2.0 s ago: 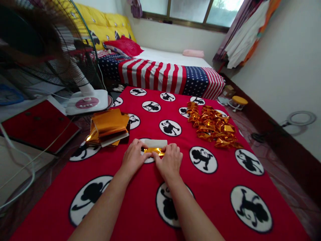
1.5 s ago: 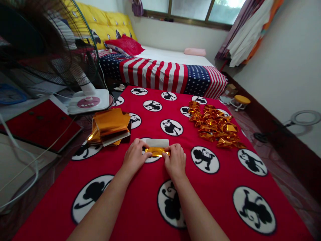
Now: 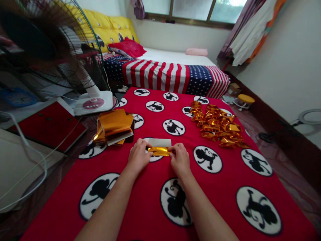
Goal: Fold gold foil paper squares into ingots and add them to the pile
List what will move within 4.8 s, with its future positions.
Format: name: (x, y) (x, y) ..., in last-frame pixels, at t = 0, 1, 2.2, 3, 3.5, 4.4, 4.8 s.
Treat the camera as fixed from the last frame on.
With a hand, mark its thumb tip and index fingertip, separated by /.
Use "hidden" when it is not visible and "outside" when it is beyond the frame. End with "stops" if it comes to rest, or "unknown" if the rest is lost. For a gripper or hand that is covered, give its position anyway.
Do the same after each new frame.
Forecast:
gold foil paper sheet with grey backing: (159, 147) (159, 147) (162, 143) (168, 145) (168, 147) (165, 141) (159, 139)
left hand: (150, 153)/(150, 147) (149, 152)/(150, 148) (155, 147)/(147, 136) (164, 144)/(163, 147) (166, 146)/(164, 149) (164, 141)/(163, 141) (158, 139)/(156, 141)
right hand: (171, 153)/(168, 151) (163, 152)/(169, 150) (168, 148)/(170, 142) (167, 148)/(168, 144) (169, 148)/(168, 146) (168, 144)/(171, 155) (183, 142)/(178, 152)

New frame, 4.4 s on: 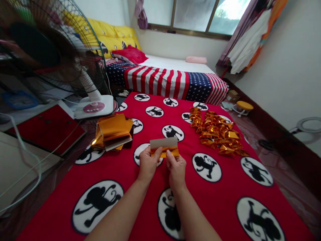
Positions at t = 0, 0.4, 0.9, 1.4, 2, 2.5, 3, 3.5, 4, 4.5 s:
gold foil paper sheet with grey backing: (164, 147) (158, 145) (170, 147) (181, 146) (177, 146) (169, 146) (167, 145) (164, 143) (170, 145) (163, 150)
left hand: (163, 147)/(162, 148) (157, 145)/(155, 147) (172, 157)/(168, 154) (147, 141)/(146, 151) (147, 140)/(147, 150) (162, 147)/(159, 157) unknown
right hand: (167, 151)/(170, 162) (182, 149)/(177, 159) (175, 150)/(172, 149) (183, 149)/(183, 152) (180, 149)/(181, 152) (168, 153)/(168, 157) (192, 149)/(186, 161) (175, 150)/(171, 162) (179, 151)/(176, 162) (171, 149)/(172, 153)

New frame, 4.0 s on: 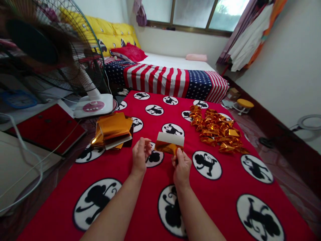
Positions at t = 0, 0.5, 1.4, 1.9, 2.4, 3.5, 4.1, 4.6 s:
gold foil paper sheet with grey backing: (170, 143) (163, 148) (164, 147) (163, 147) (163, 143) (172, 144) (176, 144) (164, 144)
left hand: (144, 138)/(149, 142) (159, 144)/(158, 144) (157, 142)/(157, 143) (156, 142)/(154, 138) (161, 143)/(154, 137) (170, 149)/(166, 144) (144, 138)/(146, 150) (163, 143)/(162, 149)
right hand: (179, 149)/(176, 160) (171, 148)/(172, 152) (171, 147)/(171, 150) (172, 148)/(172, 151) (163, 150)/(163, 152) (176, 146)/(172, 144) (178, 146)/(174, 146) (166, 150)/(164, 149)

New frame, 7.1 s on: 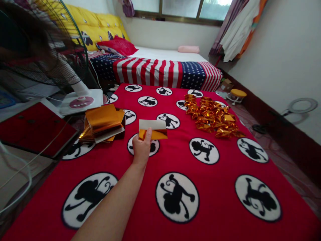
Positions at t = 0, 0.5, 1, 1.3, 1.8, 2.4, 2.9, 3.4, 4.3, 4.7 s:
gold foil paper sheet with grey backing: (152, 130) (152, 130) (152, 129) (152, 129) (150, 129) (164, 137) (163, 136) (154, 130) (159, 134) (158, 137)
left hand: (151, 130)/(149, 138) (151, 130)/(149, 138) (150, 129)/(149, 138) (150, 129)/(149, 138) (148, 128)/(148, 134) (163, 135)/(160, 141) (161, 132)/(161, 136) (153, 128)/(153, 133) (150, 128)/(151, 132) (149, 128)/(146, 128)

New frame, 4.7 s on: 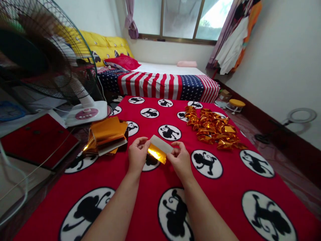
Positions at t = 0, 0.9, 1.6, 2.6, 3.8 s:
left hand: (151, 141)/(148, 140) (162, 155)/(167, 155) (163, 156)/(167, 156) (162, 156)/(167, 156) (160, 158)/(168, 157)
right hand: (169, 155)/(171, 146) (175, 148)/(177, 146) (176, 148)/(175, 146) (177, 149)/(176, 145) (179, 150)/(175, 148)

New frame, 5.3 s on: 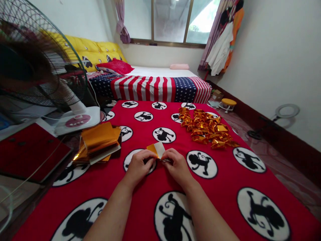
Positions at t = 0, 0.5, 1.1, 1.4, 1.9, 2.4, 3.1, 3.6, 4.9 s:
left hand: (154, 159)/(158, 158) (155, 166)/(157, 165) (155, 164)/(157, 164) (155, 162)/(156, 164) (155, 160)/(155, 162) (156, 159)/(155, 162) (156, 159)/(154, 162) (155, 159)/(156, 159) (156, 160)/(156, 159)
right hand: (165, 162)/(161, 161) (164, 165)/(160, 165) (162, 167)/(161, 167) (162, 166)/(162, 168) (162, 166)/(163, 168) (163, 165)/(163, 168) (163, 165)/(163, 169) (163, 165)/(163, 169) (163, 169)/(160, 173)

